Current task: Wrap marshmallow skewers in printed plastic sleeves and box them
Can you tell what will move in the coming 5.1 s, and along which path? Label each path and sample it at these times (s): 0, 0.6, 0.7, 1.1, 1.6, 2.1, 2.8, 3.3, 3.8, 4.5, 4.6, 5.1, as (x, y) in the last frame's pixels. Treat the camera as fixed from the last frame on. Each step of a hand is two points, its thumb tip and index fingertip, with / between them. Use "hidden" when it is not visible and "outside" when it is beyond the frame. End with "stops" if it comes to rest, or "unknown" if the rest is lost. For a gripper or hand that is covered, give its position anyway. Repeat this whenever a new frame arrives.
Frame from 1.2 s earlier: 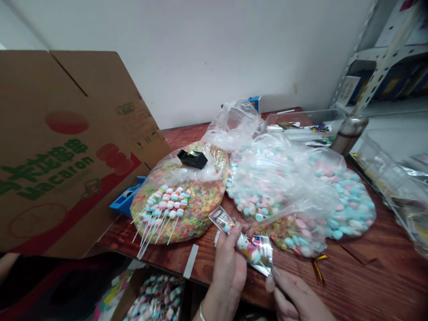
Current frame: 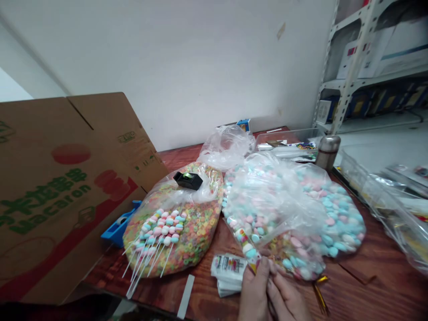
pastel marshmallow skewer: (247, 247) (275, 252) (294, 253) (305, 256) (272, 291) (257, 258) (266, 261) (294, 260) (326, 276) (327, 277) (328, 278) (329, 280)
printed clear plastic sleeve: (247, 247) (275, 252) (294, 253) (305, 256) (272, 291) (258, 260) (266, 263) (294, 260) (330, 276) (332, 277) (332, 278) (337, 281)
gold twist tie: hidden hidden hidden hidden hidden hidden (352, 301) (357, 295) (316, 294) (314, 288) (313, 288) (309, 288)
left hand: (259, 254)/(264, 255) (306, 282)/(300, 259) (316, 288)/(310, 262) (320, 287)/(321, 288) outside (273, 285)/(270, 284) (278, 286)/(275, 285) (285, 276)/(289, 276) (296, 280)/(307, 272) (295, 283)/(306, 263) (296, 283)/(310, 266) (301, 283)/(311, 277)
right hand: (265, 284)/(256, 281) (302, 272)/(292, 279) (315, 271)/(306, 283) (331, 300)/(321, 303) outside (341, 301)/(338, 311) (363, 313)/(357, 310) (373, 317)/(366, 317) (316, 294)/(318, 314) (318, 291)/(319, 310) (318, 291)/(319, 310) (318, 290)/(322, 314)

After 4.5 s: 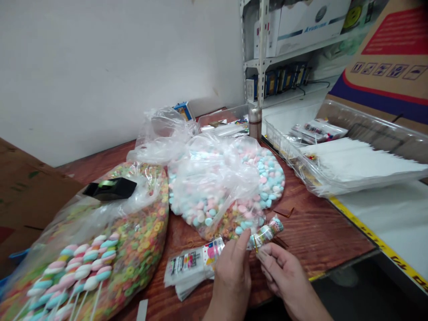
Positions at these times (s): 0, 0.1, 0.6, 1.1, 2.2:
pastel marshmallow skewer: (264, 234) (265, 234) (266, 235) (255, 226) (258, 224)
printed clear plastic sleeve: (267, 232) (267, 232) (271, 232) (256, 223) (259, 221)
left hand: (243, 253)/(248, 231) (244, 253)/(251, 232) (247, 251)/(254, 241) (252, 244)/(252, 242) (247, 249)/(253, 234)
right hand: (259, 252)/(263, 265) (258, 252)/(263, 266) (259, 250)/(265, 267) (258, 250)/(257, 243) (252, 249)/(252, 253)

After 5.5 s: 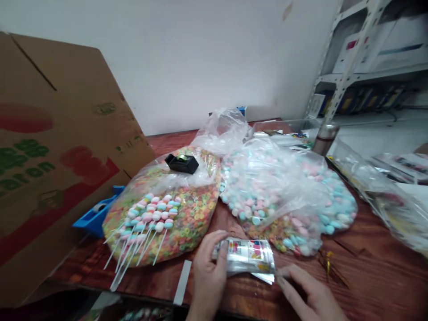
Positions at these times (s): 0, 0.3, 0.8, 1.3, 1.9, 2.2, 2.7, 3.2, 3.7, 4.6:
printed clear plastic sleeve: (246, 252) (242, 250) (243, 248) (246, 249) (276, 241) (289, 249) (285, 259) (273, 252) (277, 252) (277, 261)
left hand: (224, 245)/(227, 235) (248, 262)/(247, 240) (242, 255)/(245, 238) (239, 257)/(242, 236) (281, 262)/(292, 249) (282, 245)/(280, 243) (288, 254)/(279, 255) (263, 241)/(262, 251) (267, 243)/(267, 257) (267, 247)/(268, 259)
right hand: (277, 281)/(275, 288) (256, 247)/(254, 247) (259, 247)/(257, 229) (263, 246)/(254, 242) (311, 280)/(297, 257) (313, 269)/(302, 242) (305, 269)/(306, 291) (322, 289)/(310, 267) (307, 272)/(307, 269) (288, 283)/(287, 265)

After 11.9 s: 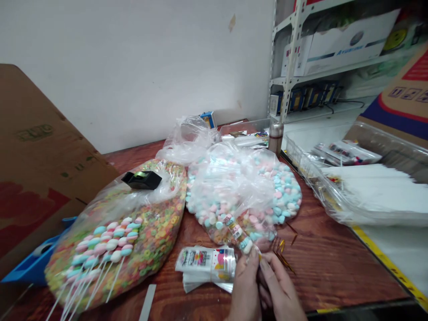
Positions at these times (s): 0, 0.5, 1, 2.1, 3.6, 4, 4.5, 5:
printed clear plastic sleeve: (238, 235) (248, 229) (231, 224) (190, 220) (264, 233) (254, 228) (258, 229) (259, 231)
pastel marshmallow skewer: (239, 236) (248, 231) (232, 226) (192, 223) (263, 235) (253, 230) (257, 229) (257, 232)
left hand: (256, 249)/(266, 248) (262, 255)/(268, 250) (247, 247)/(246, 244) (205, 237)/(204, 234) (249, 251)/(253, 251) (248, 247)/(247, 249) (251, 249)/(251, 253) (241, 255)/(249, 252)
right hand: (263, 261)/(257, 264) (265, 265)/(263, 275) (277, 266)/(276, 274) (250, 291)/(241, 287) (258, 260)/(259, 253) (251, 256)/(250, 252) (257, 253)/(256, 260) (256, 254)/(247, 253)

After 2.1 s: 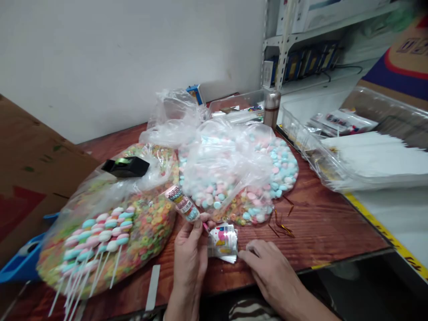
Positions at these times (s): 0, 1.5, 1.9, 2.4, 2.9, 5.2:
printed clear plastic sleeve: (184, 205) (262, 209) (252, 205) (256, 205) (257, 208) hidden
pastel marshmallow skewer: (186, 208) (261, 211) (251, 207) (255, 206) (255, 209) hidden
left hand: (201, 221)/(200, 217) (248, 228)/(252, 227) (247, 224)/(246, 226) (250, 226)/(250, 229) (241, 232)/(248, 228) (222, 315)/(241, 296)
right hand: (250, 261)/(242, 259) (257, 235)/(258, 228) (251, 232)/(249, 228) (256, 228)/(255, 234) (255, 230)/(246, 229) unknown

